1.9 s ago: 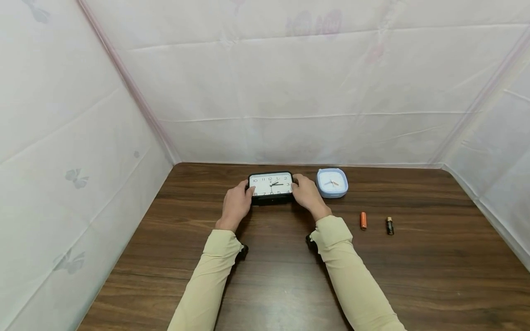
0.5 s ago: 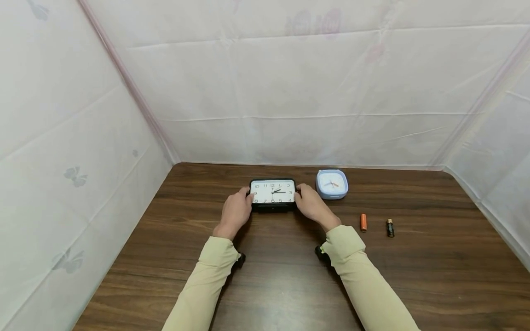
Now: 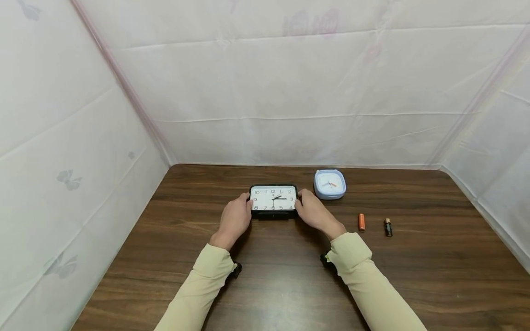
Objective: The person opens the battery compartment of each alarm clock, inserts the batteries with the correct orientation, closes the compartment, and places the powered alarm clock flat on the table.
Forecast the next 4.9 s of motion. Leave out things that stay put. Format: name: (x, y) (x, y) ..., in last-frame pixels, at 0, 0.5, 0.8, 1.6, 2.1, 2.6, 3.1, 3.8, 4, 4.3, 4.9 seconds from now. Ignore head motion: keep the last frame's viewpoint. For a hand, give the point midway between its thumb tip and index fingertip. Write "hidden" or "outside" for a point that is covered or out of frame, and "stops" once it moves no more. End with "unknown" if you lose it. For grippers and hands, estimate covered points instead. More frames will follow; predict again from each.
black rectangular alarm clock: (273, 200) (275, 207) (276, 209) (279, 216) (279, 218) (281, 221) (280, 221) (285, 218) stops
left hand: (243, 198) (245, 205) (245, 208) (244, 218) (246, 220) (247, 218) (249, 215) (252, 212) (253, 212) (255, 210) (256, 209)
right hand: (292, 198) (294, 205) (295, 209) (298, 218) (299, 216) (299, 214) (299, 215) (302, 215) (304, 213) (298, 211) (295, 210)

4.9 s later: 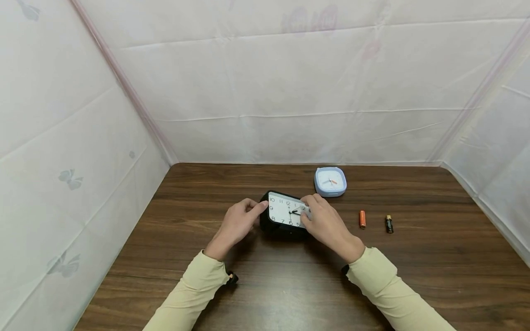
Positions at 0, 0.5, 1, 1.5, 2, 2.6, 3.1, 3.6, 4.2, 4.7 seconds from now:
left hand: (257, 206) (257, 206) (266, 207) (272, 209) (276, 210) (276, 210) (275, 213) (272, 216) (274, 216) (275, 219)
right hand: (296, 208) (293, 204) (290, 202) (289, 200) (289, 198) (290, 197) (292, 196) (300, 189) (297, 196) (300, 198)

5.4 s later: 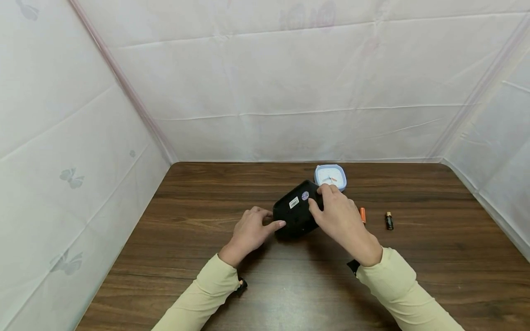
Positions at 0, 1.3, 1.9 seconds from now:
right hand: (309, 198) (323, 212) (323, 218)

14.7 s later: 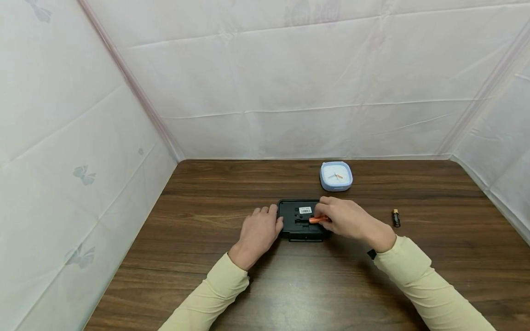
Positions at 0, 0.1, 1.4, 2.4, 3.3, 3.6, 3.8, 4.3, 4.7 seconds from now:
orange AA battery: (317, 220) (317, 220) (310, 222) (305, 222) stops

